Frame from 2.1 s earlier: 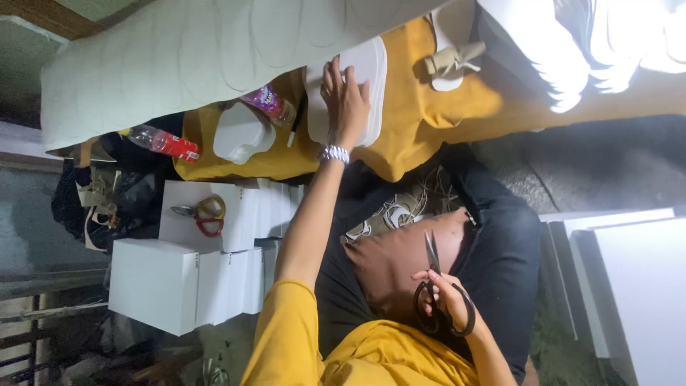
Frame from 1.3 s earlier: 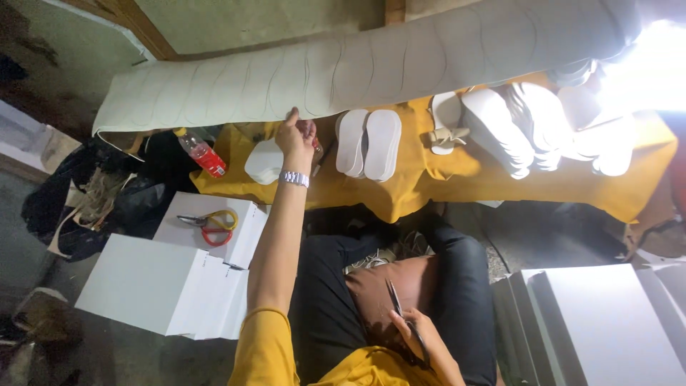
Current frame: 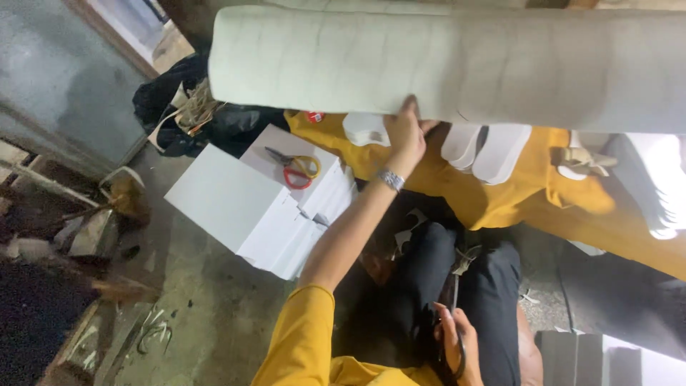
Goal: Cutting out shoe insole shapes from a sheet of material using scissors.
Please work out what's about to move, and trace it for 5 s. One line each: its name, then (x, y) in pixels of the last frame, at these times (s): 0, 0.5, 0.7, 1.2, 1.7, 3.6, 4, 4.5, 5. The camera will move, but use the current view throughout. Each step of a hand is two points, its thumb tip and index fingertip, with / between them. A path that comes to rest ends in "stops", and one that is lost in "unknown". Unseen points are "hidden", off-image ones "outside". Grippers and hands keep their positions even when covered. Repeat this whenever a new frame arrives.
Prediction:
black scissors: (453, 320) (454, 316) (457, 309) (466, 309) outside outside outside outside outside
long white sheet with traced insole outlines: (472, 66) (467, 69) (472, 82) (489, 68) (480, 110) (378, 312) (418, 335) (451, 297) (454, 295)
left hand: (413, 97)/(402, 104) (417, 106)/(424, 102) (426, 121)/(432, 108) (504, 104)/(512, 122) (408, 156)/(422, 135) unknown
right hand: (444, 309)/(431, 307) (443, 302)/(440, 320) (448, 295)/(441, 306) (465, 293)/(446, 295) outside outside outside (540, 381)/(545, 379) outside

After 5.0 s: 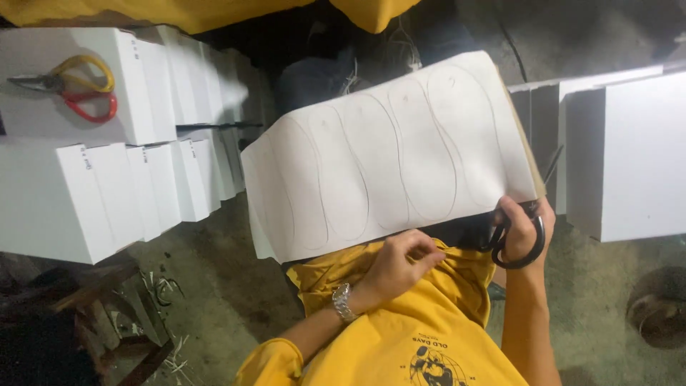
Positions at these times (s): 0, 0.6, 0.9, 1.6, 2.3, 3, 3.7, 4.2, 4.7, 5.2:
black scissors: (531, 209) (531, 227) (524, 299) (481, 279) (478, 269) (480, 264) (480, 251) (479, 239) (481, 227) (482, 228)
long white sheet with traced insole outlines: (370, 166) (380, 169) (374, 169) (384, 167) (381, 166) (384, 177) (389, 174) (382, 184) stops
left hand: (443, 258)/(435, 252) (432, 218)/(437, 221) (447, 223)/(454, 236) (448, 218)/(445, 243) (451, 217)/(449, 242) (461, 237)/(458, 256) (458, 225)/(462, 252) (464, 247)/(461, 245) (462, 242)/(451, 234) (449, 253)/(445, 232)
right hand: (498, 198)/(503, 199) (507, 220)/(511, 216) (525, 296)/(496, 286) (471, 279)/(466, 302) (466, 264)/(460, 278) (462, 266)/(462, 274) (463, 249)/(463, 269) (464, 242)/(471, 260) (461, 227)/(486, 253) (464, 231)/(485, 245)

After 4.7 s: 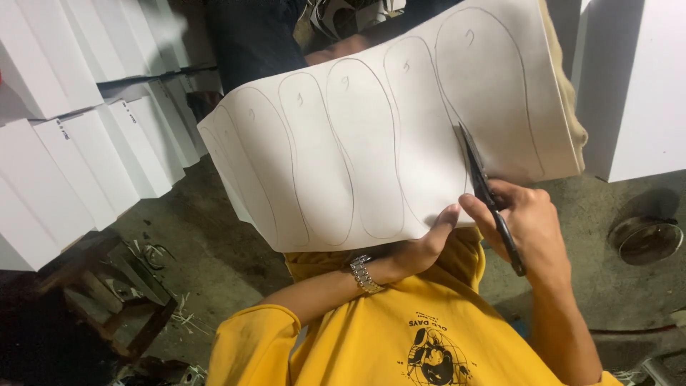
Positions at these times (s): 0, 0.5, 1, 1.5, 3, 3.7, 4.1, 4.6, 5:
black scissors: (485, 193) (485, 191) (485, 186) (484, 184) (481, 177) (476, 172) (473, 170) (469, 161) (466, 156)
long white sheet with traced insole outlines: (370, 150) (370, 144) (371, 154) (370, 152) (369, 160) stops
left hand: (462, 212)/(449, 201) (450, 237)/(446, 213) (434, 75)/(411, 63) (429, 70)/(395, 52) (431, 80)/(395, 57) (431, 83)/(393, 62) (434, 85)/(396, 61) (435, 86)/(398, 62) (434, 87)/(399, 66)
right hand: (461, 195)/(489, 222) (465, 197)/(487, 209) (464, 195)/(478, 204) (462, 195)/(490, 205) (458, 188)/(497, 201) (457, 183)/(487, 201) (451, 181)/(488, 197) (450, 171)/(478, 191) (447, 167)/(478, 185)

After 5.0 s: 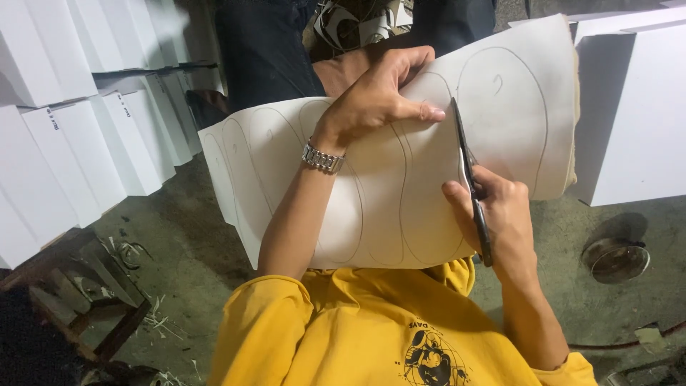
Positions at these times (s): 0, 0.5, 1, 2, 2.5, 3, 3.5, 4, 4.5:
black scissors: (471, 178) (470, 169) (470, 156) (506, 224) (501, 244) (417, 204) (419, 210) (436, 235) (465, 201)
long white sheet with traced insole outlines: (377, 180) (377, 179) (378, 180) (241, 292) stops
white piece with one insole outline: hidden hidden hidden outside (388, 286) (351, 224) (330, 210) (307, 221) (371, 150)
left hand: (449, 113)/(417, 90) (448, 125)/(456, 64) (477, 59)/(483, 26) (595, 27)/(563, 46) (388, 307)/(381, 289) (351, 239)/(350, 188) (321, 220)/(317, 208) (306, 236)/(298, 213) (389, 251)/(379, 205)
right hand: (452, 187)/(481, 207) (449, 174)/(480, 196) (443, 154)/(476, 179) (481, 213)/(479, 202) (476, 264)/(473, 220) (393, 206)/(367, 175) (408, 212)/(388, 199) (417, 242)/(406, 224) (414, 215)/(416, 184)

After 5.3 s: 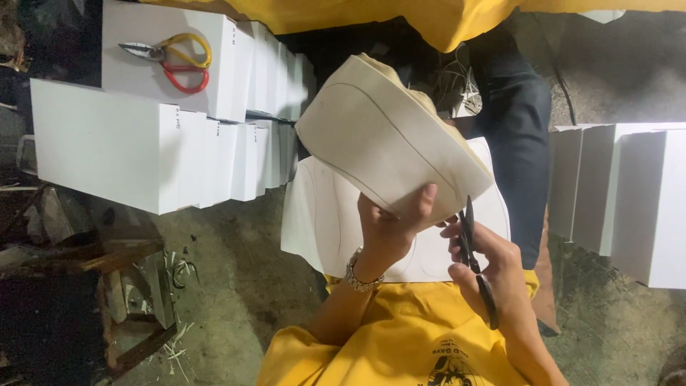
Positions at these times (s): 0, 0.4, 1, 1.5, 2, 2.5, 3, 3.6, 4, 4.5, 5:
black scissors: (473, 257) (471, 249) (475, 250) (475, 249) (478, 249) (477, 249) (474, 250) (473, 250) (472, 247) (474, 245) (473, 235)
white piece with one insole outline: (394, 139) (402, 149) (407, 148) (413, 153) (414, 138) (418, 141) (425, 143) (406, 132) (407, 139) (416, 141) (424, 143)
left hand: (438, 203)/(402, 178) (439, 201)/(403, 169) (440, 209)/(413, 165) (440, 208)/(420, 167) (445, 213)/(426, 168) (449, 222)/(439, 182) (434, 208)/(427, 175) (425, 188)/(412, 200) (425, 189)/(412, 194) (434, 195)/(422, 198) (439, 193)/(433, 190)
right hand: (453, 263)/(443, 242) (448, 253)/(453, 254) (444, 255)/(457, 248) (441, 259)/(468, 260) (444, 255)/(470, 260) (443, 258)/(480, 268) (439, 260)/(471, 264) (436, 257)/(486, 268) (433, 258)/(487, 271) (438, 256)/(483, 265) (440, 252)/(485, 259)

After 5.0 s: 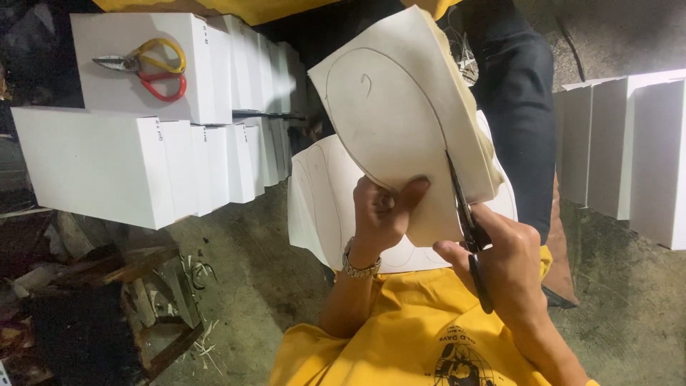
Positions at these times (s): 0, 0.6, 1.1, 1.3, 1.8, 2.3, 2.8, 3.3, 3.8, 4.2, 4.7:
black scissors: (467, 223) (469, 220) (476, 219) (479, 224) (481, 226) (482, 226) (477, 229) (478, 228) (486, 230) stops
white piece with one insole outline: (405, 131) (408, 131) (420, 136) (430, 134) (419, 135) (420, 140) (417, 147) (420, 150) (432, 157) (429, 173) (433, 174)
left hand: (426, 184)/(420, 179) (426, 183)/(424, 178) (434, 188)/(432, 171) (426, 190)/(422, 162) (439, 174)/(419, 150) (440, 186)/(418, 153) (431, 178)/(389, 147) (434, 186)/(407, 151) (438, 193)/(414, 153) (430, 184)/(414, 152) (434, 191)/(421, 152)
right hand: (434, 244)/(483, 246) (434, 236)/(482, 244) (445, 234)/(482, 242) (439, 240)/(490, 247) (440, 242)/(499, 249) (439, 241)/(499, 248) (436, 246)/(492, 250) (437, 243)/(482, 243) (443, 243)/(488, 242) (437, 249)/(484, 245) (443, 246)/(493, 243)

